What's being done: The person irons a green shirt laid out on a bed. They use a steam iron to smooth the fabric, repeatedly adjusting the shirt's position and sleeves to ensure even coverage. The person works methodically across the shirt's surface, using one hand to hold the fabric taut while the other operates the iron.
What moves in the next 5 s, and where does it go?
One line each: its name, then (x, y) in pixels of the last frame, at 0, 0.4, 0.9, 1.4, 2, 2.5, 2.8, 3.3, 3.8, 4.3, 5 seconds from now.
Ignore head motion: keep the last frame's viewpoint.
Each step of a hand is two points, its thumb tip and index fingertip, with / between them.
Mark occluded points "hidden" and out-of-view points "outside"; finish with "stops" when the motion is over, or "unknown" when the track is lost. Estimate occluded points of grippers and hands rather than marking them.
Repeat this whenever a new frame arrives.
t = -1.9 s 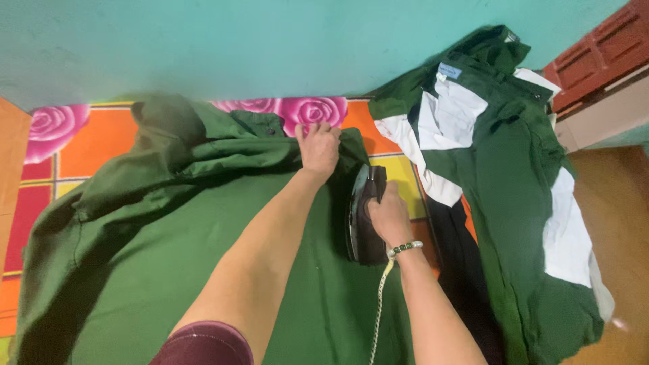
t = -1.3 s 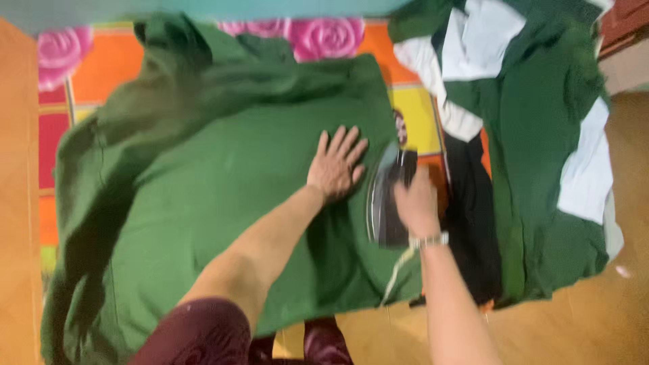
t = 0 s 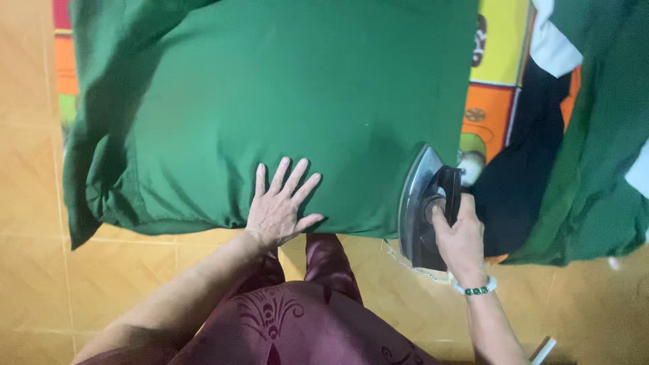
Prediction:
black and silver iron: (426, 208) (335, 181) (358, 207) (293, 207) (251, 210) (254, 209) (242, 210) (209, 209) (247, 199) (252, 194) (207, 203)
green shirt: (274, 101) (269, 106) (255, 117) (237, 110) (234, 106) (243, 103) (229, 106) (230, 106) (230, 112) (226, 98) (224, 92)
left hand: (322, 217)/(317, 174) (263, 217)/(241, 181) (183, 216)/(156, 202) (146, 216)/(137, 212) (175, 222)/(176, 231) (171, 218)/(182, 228) (156, 225)/(163, 234) (126, 205)/(120, 215) (117, 205)/(114, 208) (125, 203)/(121, 195) (108, 198)/(63, 198)
right hand: (436, 209)/(447, 204) (338, 185)/(341, 165) (366, 213)/(360, 192) (307, 214)/(297, 194) (266, 218)/(254, 199) (269, 217)/(253, 194) (258, 214)/(244, 195) (221, 214)/(208, 194) (262, 205)/(245, 183) (268, 202)/(249, 182) (217, 203)/(206, 184)

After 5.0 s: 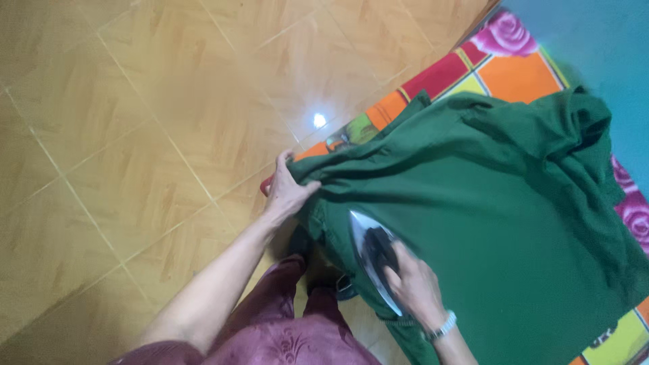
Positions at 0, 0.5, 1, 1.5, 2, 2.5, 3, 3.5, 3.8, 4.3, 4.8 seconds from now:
black and silver iron: (378, 257) (394, 253) (382, 243) (381, 235) (433, 313) (395, 219) (414, 239) (429, 250) (420, 221) (423, 235) (416, 201)
green shirt: (482, 223) (488, 231) (490, 230) (506, 245) (495, 244) (488, 235) (484, 234) (491, 228) (495, 232) (487, 231) (487, 235)
left hand: (320, 181)/(292, 149) (343, 152)/(344, 143) (342, 158)/(341, 144) (405, 151)/(399, 137) (390, 146)/(392, 135) (387, 141)/(388, 121) (411, 143)/(399, 130) (412, 126)/(409, 115) (422, 126)/(423, 112) (435, 118)/(421, 105) (435, 111)/(436, 101)
right hand: (387, 265)/(391, 245) (402, 257)/(406, 239) (393, 252)/(400, 230) (389, 243)/(396, 226) (444, 323)/(456, 298) (405, 220)/(415, 209) (422, 238)/(427, 221) (437, 251)/(445, 238) (427, 216)/(437, 204) (434, 234)/(449, 217) (427, 193)/(440, 185)

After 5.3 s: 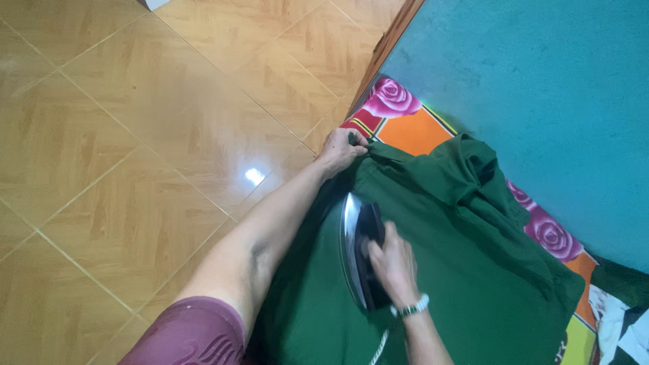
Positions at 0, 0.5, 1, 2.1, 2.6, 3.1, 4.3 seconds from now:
black and silver iron: (364, 250) (378, 278) (378, 226) (408, 318) (407, 262) (419, 284) (423, 360)
green shirt: (426, 264) (426, 264) (429, 265) (442, 293) (426, 301) (426, 293) (419, 295)
left hand: (364, 152)/(363, 147) (363, 150)/(362, 146) (363, 149)/(361, 146) (377, 248)/(376, 213) (372, 255)/(372, 219) (374, 252)/(372, 215) (375, 253)/(381, 219)
right hand: (373, 241)/(384, 230) (386, 269)/(397, 266) (387, 213)/(402, 211) (419, 307)/(432, 310) (423, 252)/(430, 250) (438, 276)/(453, 270) (441, 349)/(453, 350)

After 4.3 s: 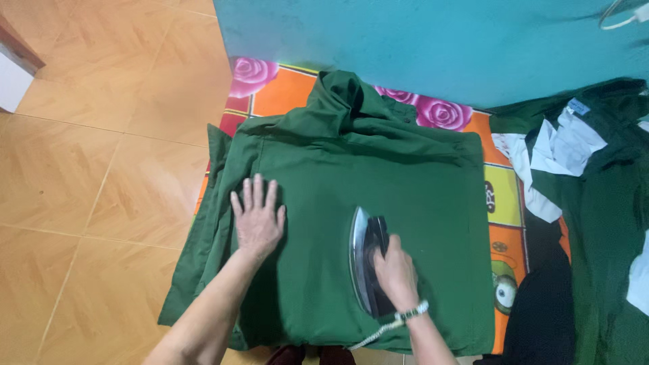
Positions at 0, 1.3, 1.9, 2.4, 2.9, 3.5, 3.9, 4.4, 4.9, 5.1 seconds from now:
black and silver iron: (370, 263) (408, 196) (413, 209) (422, 261) (434, 203) (445, 224) (459, 290) (455, 210) (456, 229) (463, 197)
green shirt: (340, 218) (351, 210) (349, 213) (346, 210) (347, 205) (349, 199) (353, 194) (319, 205) (322, 200) (327, 201)
left hand: (287, 209)/(274, 180) (358, 215)/(348, 186) (358, 215)/(349, 185) (356, 213)/(347, 184) (358, 210)/(349, 181) (386, 218)/(393, 186) (424, 225)/(422, 196) (409, 222)/(404, 191) stops
right hand: (377, 246)/(390, 240) (418, 185)/(431, 178) (425, 195)/(435, 190) (431, 247)/(443, 247) (449, 191)/(461, 187) (458, 213)/(473, 210) (470, 278)/(487, 276) (467, 200)/(482, 194) (468, 219)/(484, 214) (476, 187)/(488, 186)

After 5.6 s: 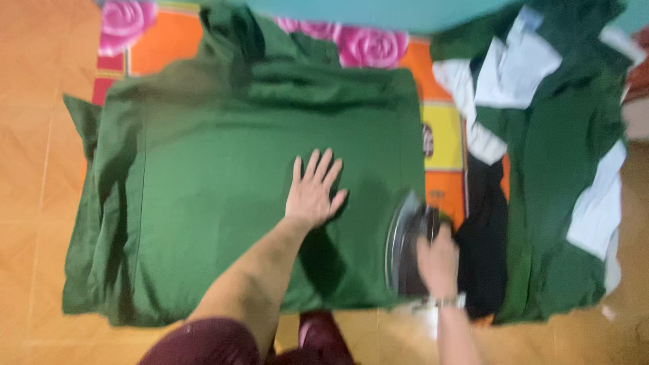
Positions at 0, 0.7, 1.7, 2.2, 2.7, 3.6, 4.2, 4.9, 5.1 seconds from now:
black and silver iron: (412, 245) (425, 281) (347, 263) (373, 280) (278, 296) (250, 316) (209, 301) (235, 292) (180, 290)
green shirt: (253, 182) (270, 191) (261, 200) (267, 199) (268, 190) (238, 206) (238, 205) (241, 203) (251, 198)
left hand: (345, 192)/(338, 158) (360, 195)/(355, 161) (227, 271)/(200, 239) (199, 271)/(169, 242) (189, 275)/(172, 248) (149, 285)/(143, 255) (96, 297)/(103, 275) (114, 263)/(112, 262) (118, 262)/(114, 261)
right hand: (422, 236)/(437, 230) (433, 276)/(448, 274) (349, 258)/(356, 243) (384, 289)/(380, 269) (289, 312)/(283, 294) (266, 322)/(255, 302) (213, 299)/(204, 278) (241, 291)/(237, 269) (180, 288)/(183, 267)

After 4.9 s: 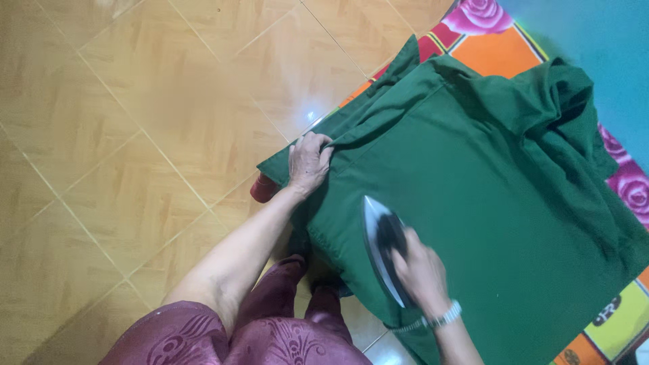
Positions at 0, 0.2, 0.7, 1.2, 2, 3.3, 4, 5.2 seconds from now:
black and silver iron: (386, 247) (364, 210) (419, 267) (390, 211) (389, 199) (418, 193) (417, 222) (439, 177)
green shirt: (461, 198) (467, 200) (461, 199) (467, 203) (459, 211) (458, 206) (445, 211) (441, 213)
left hand: (332, 148)/(330, 145) (332, 149)/(330, 146) (333, 152)/(331, 144) (333, 153)/(331, 144) (332, 157)/(330, 141) (380, 178)/(381, 148) (376, 179)/(379, 148) (372, 177)/(378, 148)
right hand: (394, 251)/(402, 234) (368, 210)/(380, 198) (428, 271)/(434, 257) (393, 214)/(404, 195) (396, 192)/(406, 188) (431, 182)/(440, 184) (429, 210)/(445, 209) (456, 167)/(469, 169)

